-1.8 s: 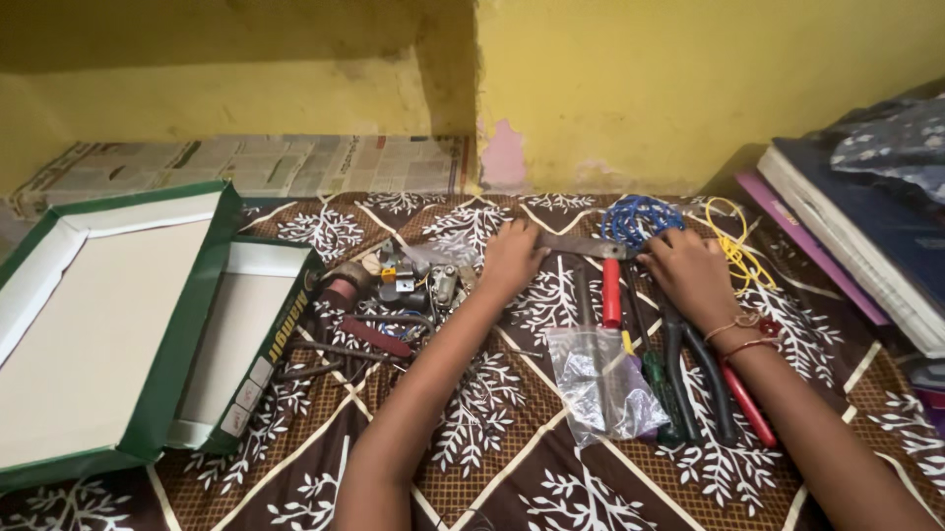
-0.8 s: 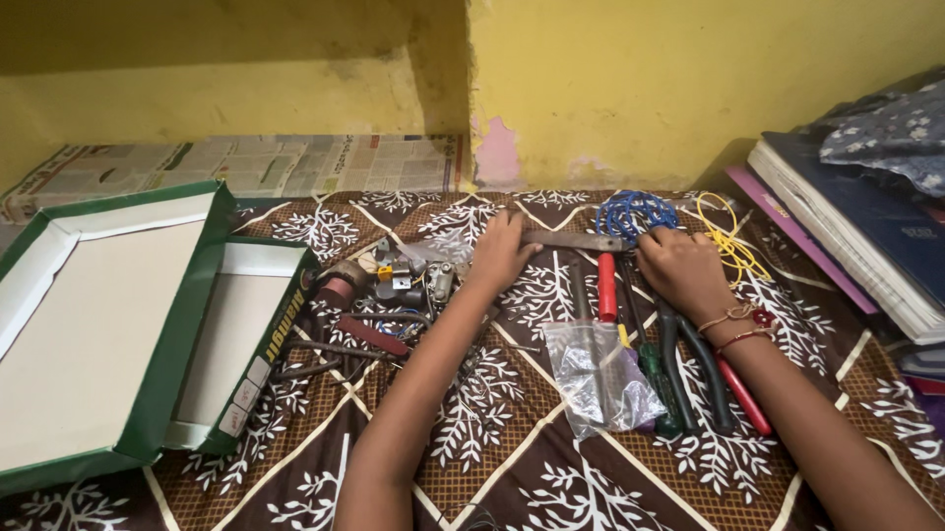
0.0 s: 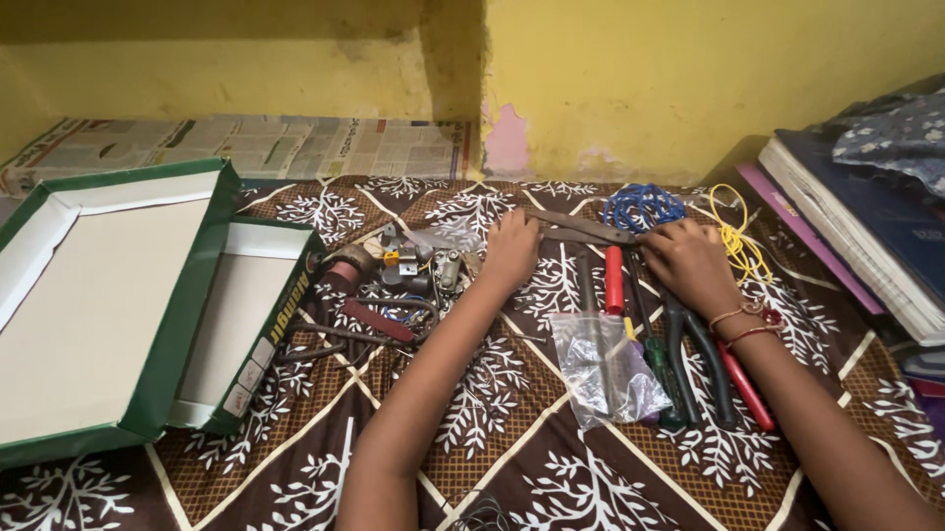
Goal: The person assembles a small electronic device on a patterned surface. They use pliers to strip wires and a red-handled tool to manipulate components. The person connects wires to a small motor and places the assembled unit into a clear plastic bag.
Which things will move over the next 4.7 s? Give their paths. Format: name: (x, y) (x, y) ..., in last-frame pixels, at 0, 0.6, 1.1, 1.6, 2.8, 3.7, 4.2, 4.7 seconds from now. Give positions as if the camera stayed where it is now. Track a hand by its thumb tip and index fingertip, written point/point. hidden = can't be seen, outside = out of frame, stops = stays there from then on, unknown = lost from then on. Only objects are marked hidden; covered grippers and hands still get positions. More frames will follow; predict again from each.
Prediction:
left hand: (540, 239)/(535, 228) (506, 238)/(504, 225) (494, 227)/(493, 204) (505, 224)/(504, 215) (529, 215)/(505, 205) (548, 250)/(531, 235) stops
right hand: (644, 254)/(645, 243) (645, 256)/(658, 237) (649, 252)/(656, 247) (661, 248)/(649, 223) (642, 259)/(640, 240) (649, 258)/(677, 214) (654, 259)/(663, 227) (654, 260)/(664, 235)

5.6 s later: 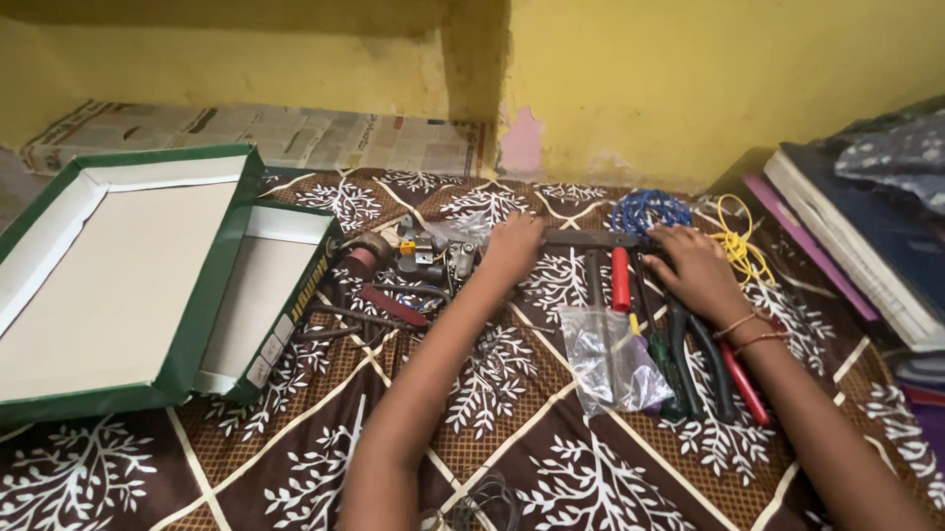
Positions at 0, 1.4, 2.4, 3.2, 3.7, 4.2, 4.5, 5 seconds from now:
metal scissors: (608, 237) (583, 246) stops
round motor with reddish cap and yellow wires: (366, 257) (366, 257) (366, 257) (374, 269) (385, 209) (482, 259) (546, 339) (554, 372)
left hand: (542, 242)/(541, 228) (438, 273)/(439, 270) (335, 200)/(337, 208) (362, 291)/(353, 265) (374, 246)/(345, 192) (499, 297)/(473, 231) (549, 380)/(536, 313) (554, 410)/(539, 358)
right hand: (647, 261)/(652, 231) (515, 373)/(480, 358) (477, 390)/(467, 347) (374, 294)/(359, 245) (386, 223)/(390, 204) (498, 281)/(497, 232) (544, 384)/(555, 305) (544, 390)/(565, 347)

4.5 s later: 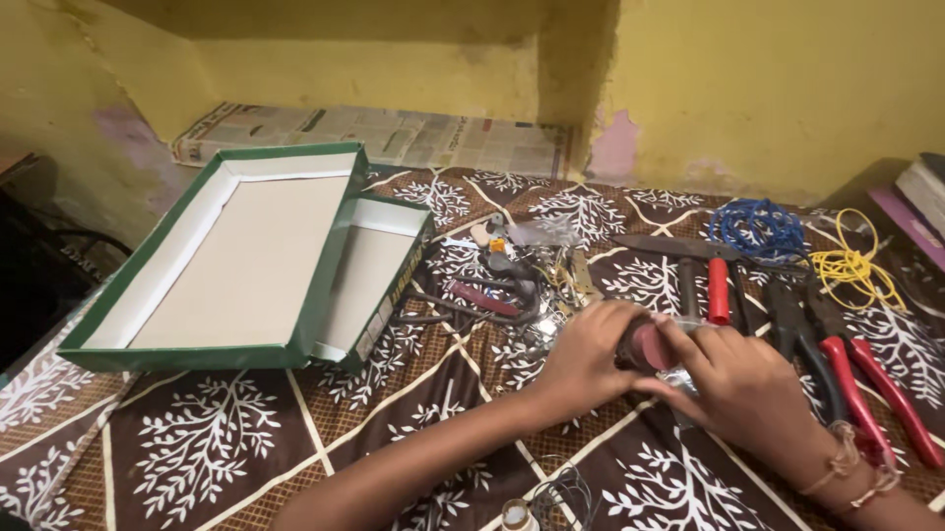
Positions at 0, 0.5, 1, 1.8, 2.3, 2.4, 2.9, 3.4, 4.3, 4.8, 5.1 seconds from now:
round motor with reddish cap and yellow wires: (647, 345) (650, 380) (649, 393) (651, 390) (649, 391) (649, 394) (644, 383) (651, 370) (660, 376) (701, 315) (704, 278)
left hand: (652, 386)/(643, 318) (652, 419)/(638, 364) (655, 421)/(649, 376) (656, 418)/(639, 375) (662, 426)/(647, 369) (667, 427)/(651, 365) (658, 408)/(637, 365) (639, 363)/(642, 336) (654, 348)/(672, 325) (619, 323)/(635, 265) (621, 287)/(627, 298)
right hand: (647, 390)/(664, 311) (643, 397)/(667, 355) (645, 413)/(662, 387) (657, 359)/(669, 360) (648, 404)/(675, 379) (652, 401)/(673, 380) (659, 362)/(668, 361) (662, 347)/(670, 352) (679, 345)/(648, 374) (722, 295)/(703, 320) (734, 280)/(693, 285)

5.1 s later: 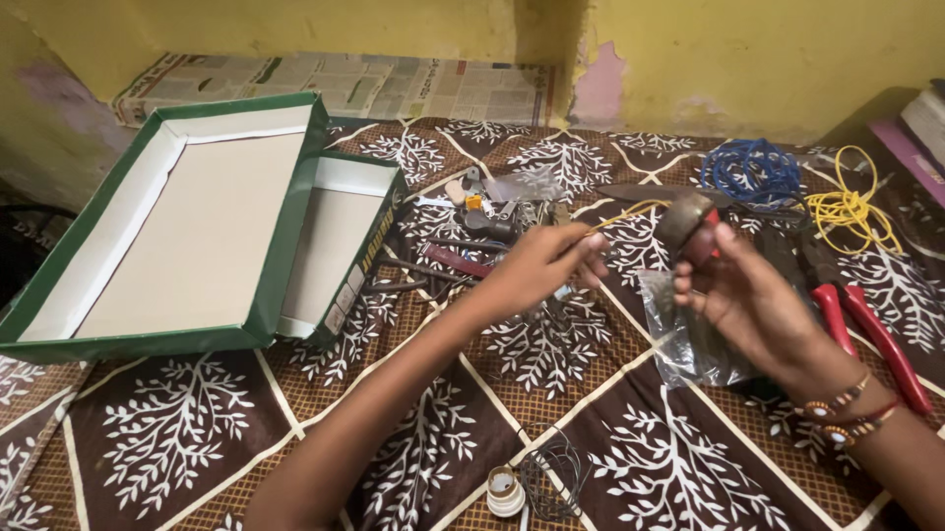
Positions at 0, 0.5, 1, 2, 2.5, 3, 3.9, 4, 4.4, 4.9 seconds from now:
round motor with reddish cap and yellow wires: (690, 229) (632, 287) (585, 273) (579, 269) (598, 282) (591, 254) (698, 237) (699, 238) (682, 241) (663, 214)
left hand: (600, 244)/(607, 255) (587, 216)/(612, 238) (556, 209)/(581, 223) (544, 206)/(570, 212) (570, 216)/(601, 223) (581, 215)/(599, 235) (634, 262)/(633, 266) (638, 248)/(642, 259) (618, 228)/(631, 246) (647, 240)/(650, 250)
right hand: (722, 229)/(678, 237) (646, 287)/(628, 250) (580, 326)/(568, 295) (573, 336)/(587, 276) (582, 325)/(581, 303) (612, 312)/(609, 257) (661, 248)/(691, 212) (675, 227)/(693, 221) (675, 281)/(678, 223) (694, 225)/(677, 218)

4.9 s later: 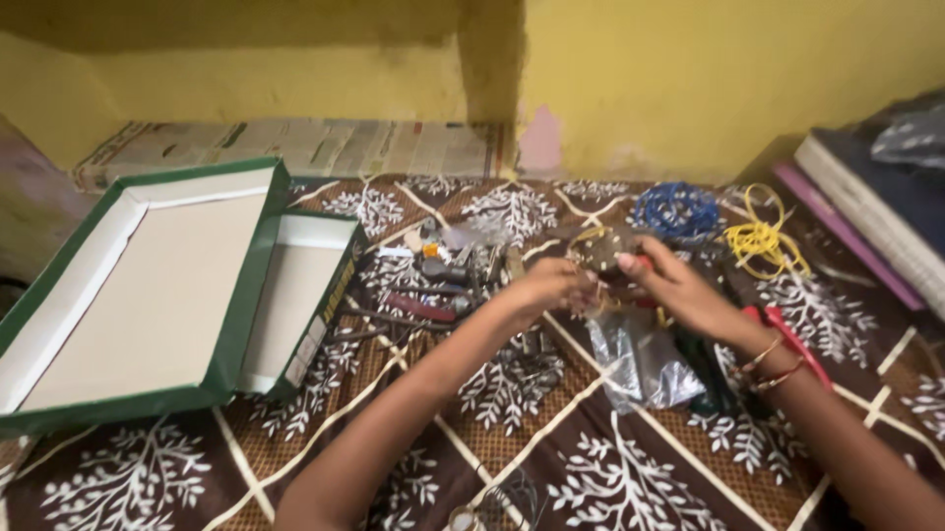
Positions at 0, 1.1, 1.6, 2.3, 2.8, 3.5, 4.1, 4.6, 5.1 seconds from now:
left hand: (593, 276)/(597, 286) (572, 262)/(582, 247) (576, 250)/(578, 248) (562, 292)/(561, 281) (546, 310)/(548, 285) (548, 288)/(550, 285) (490, 238)/(489, 230) (464, 278)/(464, 267) (529, 334)/(518, 294)
right hand: (626, 261)/(614, 256) (594, 277)/(590, 231) (598, 280)/(601, 233) (604, 274)/(605, 231) (574, 300)/(565, 282) (574, 301)/(573, 290) (545, 292)/(550, 282) (544, 309)/(535, 289) (554, 309)/(552, 296)

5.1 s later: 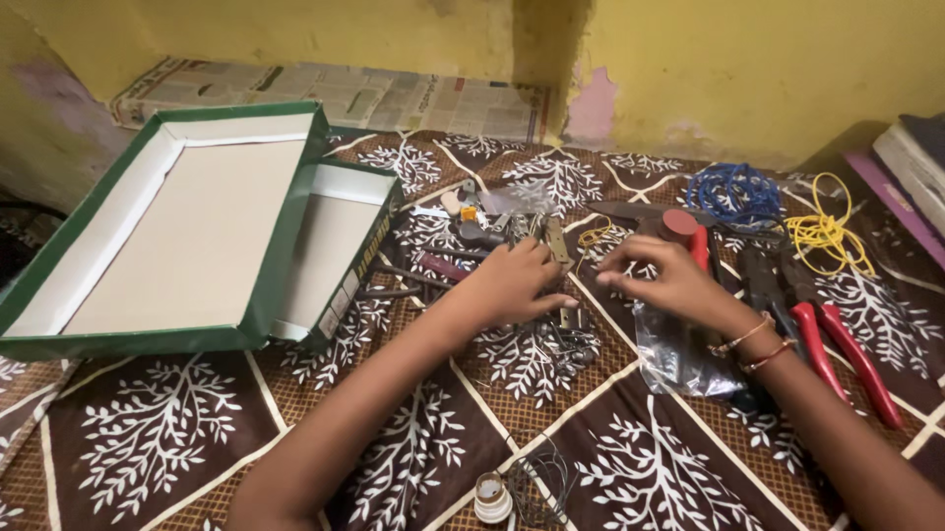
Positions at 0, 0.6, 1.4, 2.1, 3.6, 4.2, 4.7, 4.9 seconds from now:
thin metal nail: hidden hidden hidden hidden hidden (577, 286) (558, 321) (564, 296)
left hand: (573, 307)/(563, 265) (544, 324)/(553, 259) (524, 316)/(548, 257) (525, 317)/(545, 263) (536, 316)/(541, 280) (535, 340)/(564, 292) (537, 331)/(565, 281) (538, 333)/(558, 287)
right hand: (604, 284)/(601, 270) (588, 334)/(578, 312) (590, 368)/(552, 285) (587, 356)/(554, 298) (578, 310)/(577, 308) (584, 285)/(579, 284) (579, 327)/(573, 320) (583, 295)/(577, 293)

